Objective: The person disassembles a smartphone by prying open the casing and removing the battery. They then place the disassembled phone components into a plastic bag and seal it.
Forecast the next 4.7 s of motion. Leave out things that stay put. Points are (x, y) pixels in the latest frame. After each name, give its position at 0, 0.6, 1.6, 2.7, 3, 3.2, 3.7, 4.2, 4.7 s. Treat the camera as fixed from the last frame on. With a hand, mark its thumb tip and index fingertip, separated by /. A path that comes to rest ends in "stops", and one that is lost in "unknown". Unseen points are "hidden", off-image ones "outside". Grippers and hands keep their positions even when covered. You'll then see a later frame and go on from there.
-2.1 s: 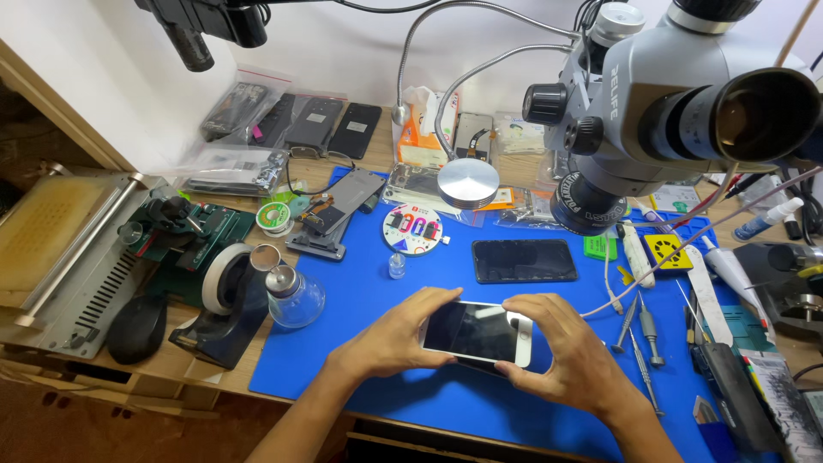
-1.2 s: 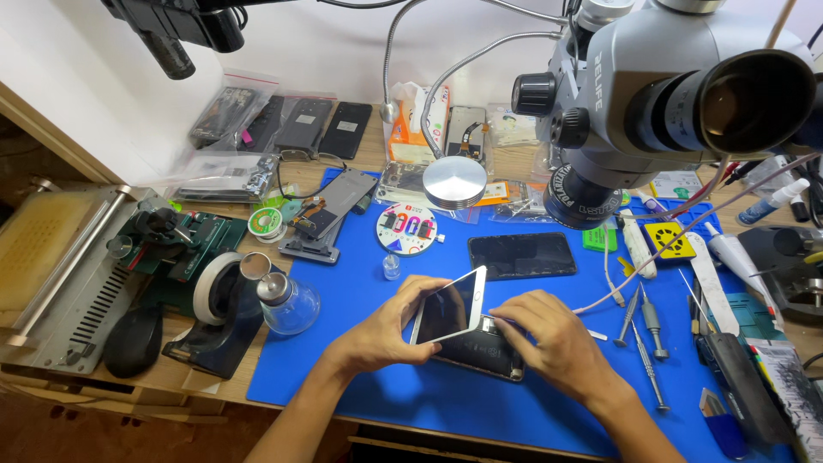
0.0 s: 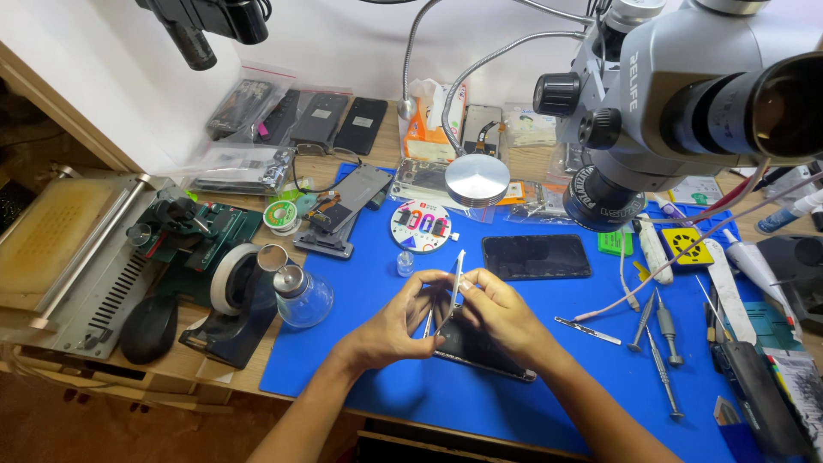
right hand: (463, 283)/(451, 294) (459, 283)/(451, 295) (461, 284)/(452, 295) (465, 285)/(456, 298) (459, 297)/(452, 317) (460, 299)/(455, 320) (467, 281)/(455, 290) (459, 311)/(462, 312) (457, 311)/(465, 314)

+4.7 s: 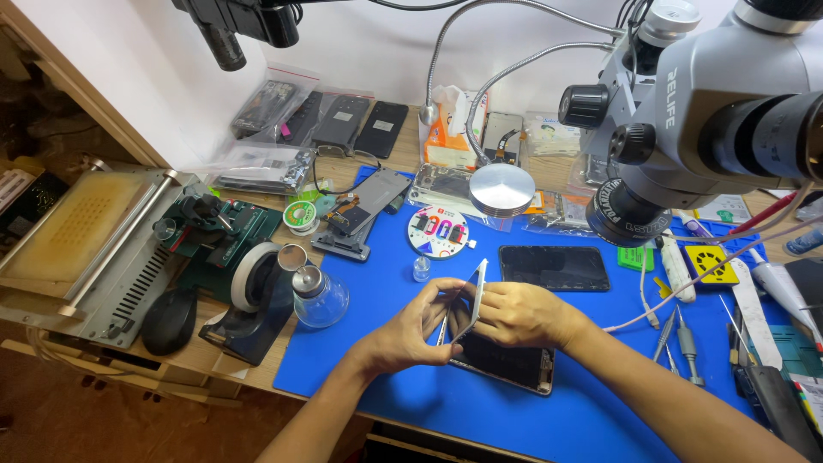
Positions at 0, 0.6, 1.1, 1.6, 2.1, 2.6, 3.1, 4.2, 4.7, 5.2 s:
right hand: (472, 320)/(481, 323) (478, 326)/(482, 325) (477, 322)/(479, 320) (477, 327)/(481, 325) (489, 309)/(486, 300) (470, 321)/(473, 322) (480, 318)/(469, 318) (468, 327)/(473, 326) (486, 309)/(480, 299) (472, 317)/(477, 316)

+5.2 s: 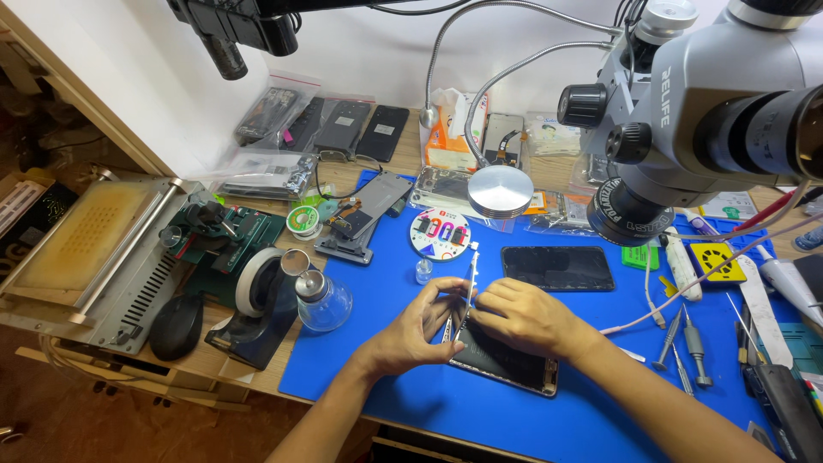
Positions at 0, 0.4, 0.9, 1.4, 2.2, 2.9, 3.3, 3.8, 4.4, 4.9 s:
right hand: (475, 319)/(480, 318) (472, 315)/(481, 315) (467, 317)/(479, 313) (465, 324)/(474, 312) (494, 275)/(479, 291) (476, 278)/(475, 303) (478, 279)/(482, 313) (479, 268)/(486, 293) (474, 274)/(475, 297) (481, 267)/(483, 293)

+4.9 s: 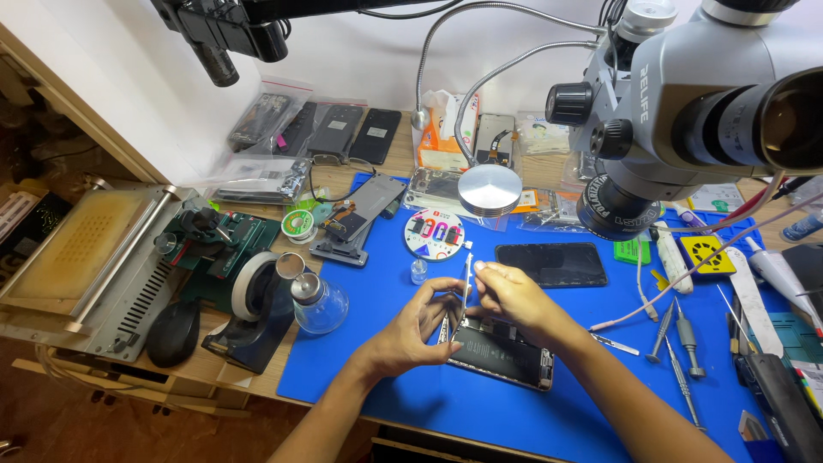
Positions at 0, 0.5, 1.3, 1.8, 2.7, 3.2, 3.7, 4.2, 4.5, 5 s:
white phone screen assembly: (463, 295) (436, 298) (373, 317) (374, 321) stops
long thin screwdriver: (683, 385) (683, 385) (683, 385) (683, 385) (683, 385) (683, 385) (683, 385) (697, 351) (555, 358) (567, 358)
thick grey screwdriver: (688, 337) (688, 337) (688, 337) hidden hidden (643, 351) (703, 348) (723, 350) stops
left hand: (467, 354)/(466, 287) (440, 357)/(451, 286) (366, 327)/(363, 304) (380, 347)/(352, 310) (528, 375)/(520, 323) (537, 391)/(515, 321) (535, 390)/(510, 319) (537, 394)/(510, 319) (513, 350)/(508, 332) (495, 335)/(497, 331)
right hand: (473, 265)/(476, 291) (517, 289)/(518, 314) (521, 340)/(523, 338) (604, 334)/(604, 319) (658, 331)/(672, 325) (633, 364)/(632, 351) (684, 342)/(700, 337) (706, 381)/(702, 365) (574, 374)/(553, 360) (557, 358)/(546, 354)

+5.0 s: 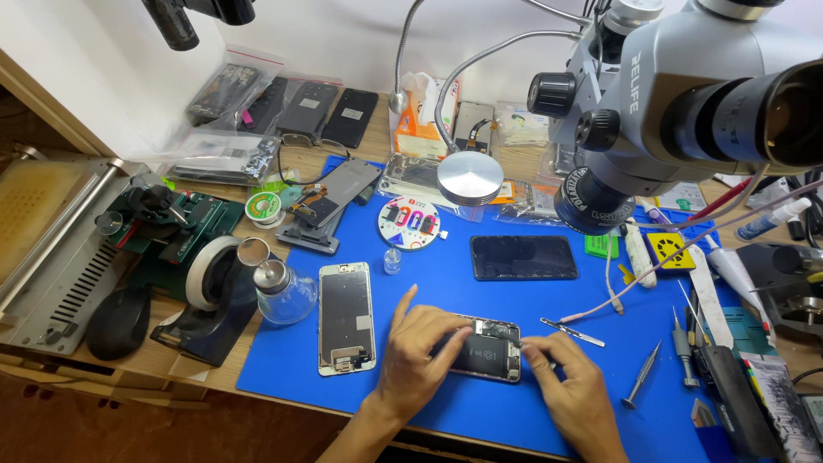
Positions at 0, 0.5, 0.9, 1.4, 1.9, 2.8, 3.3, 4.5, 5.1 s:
long thin screwdriver: (538, 352) (542, 335) (548, 337) (547, 339) (562, 305) (559, 302) (559, 302) hidden hidden
thick grey screwdriver: (682, 347) (682, 347) (682, 347) (682, 347) (682, 347) (692, 333) (538, 326) (528, 317) (529, 315)
left hand: (468, 329)/(470, 325) (499, 376)/(467, 297) (499, 376)/(468, 295) (499, 376)/(469, 297) (494, 371)/(471, 306) (500, 373)/(473, 308) (497, 373)/(472, 322) (445, 328)/(457, 303) (446, 329)/(457, 304)
right hand: (528, 352)/(517, 347) (542, 342)/(540, 331) (544, 343)/(540, 332) (546, 341)/(539, 335) (569, 320)/(573, 305) (688, 339)/(705, 329) (525, 329)/(517, 315) (496, 325)/(498, 318) (493, 322)/(495, 315)

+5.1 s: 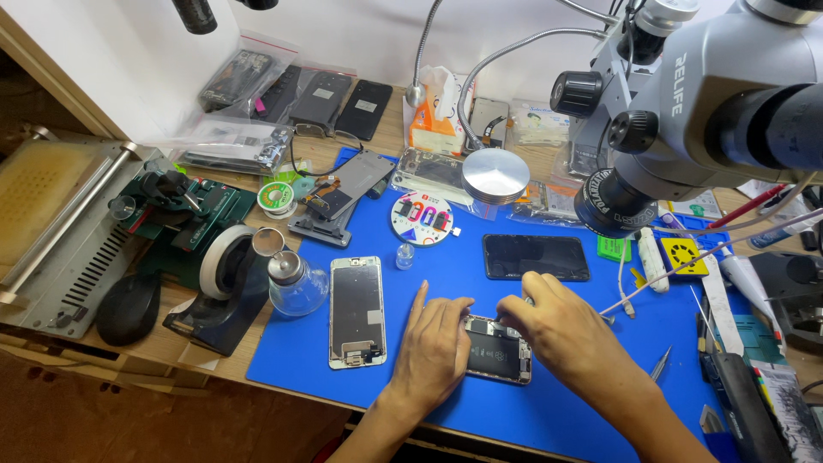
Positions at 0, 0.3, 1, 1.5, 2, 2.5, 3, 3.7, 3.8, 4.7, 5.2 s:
thick grey screwdriver: (547, 316) (564, 309) (555, 316) (530, 319) (544, 321) (547, 320) (547, 319) (544, 321) (544, 321) (549, 319) (527, 317)
left hand: (460, 327)/(473, 302) (459, 327)/(473, 302) (465, 327)/(476, 311) (480, 327)/(477, 329) (475, 320)/(470, 326) (479, 323)/(467, 327) (478, 323)/(468, 326) (479, 322)/(468, 325) (479, 322)/(468, 326) (477, 321)/(468, 321) (479, 326)/(477, 326)
right hand: (508, 322)/(510, 315) (489, 316)/(520, 320) (501, 310)/(503, 294) (515, 323)/(511, 319) (522, 326)/(523, 324) (514, 339)/(512, 326) (511, 340)/(510, 327) (513, 324)/(519, 322) (511, 325)/(518, 322) (508, 323)/(501, 302) (525, 325)/(514, 314)

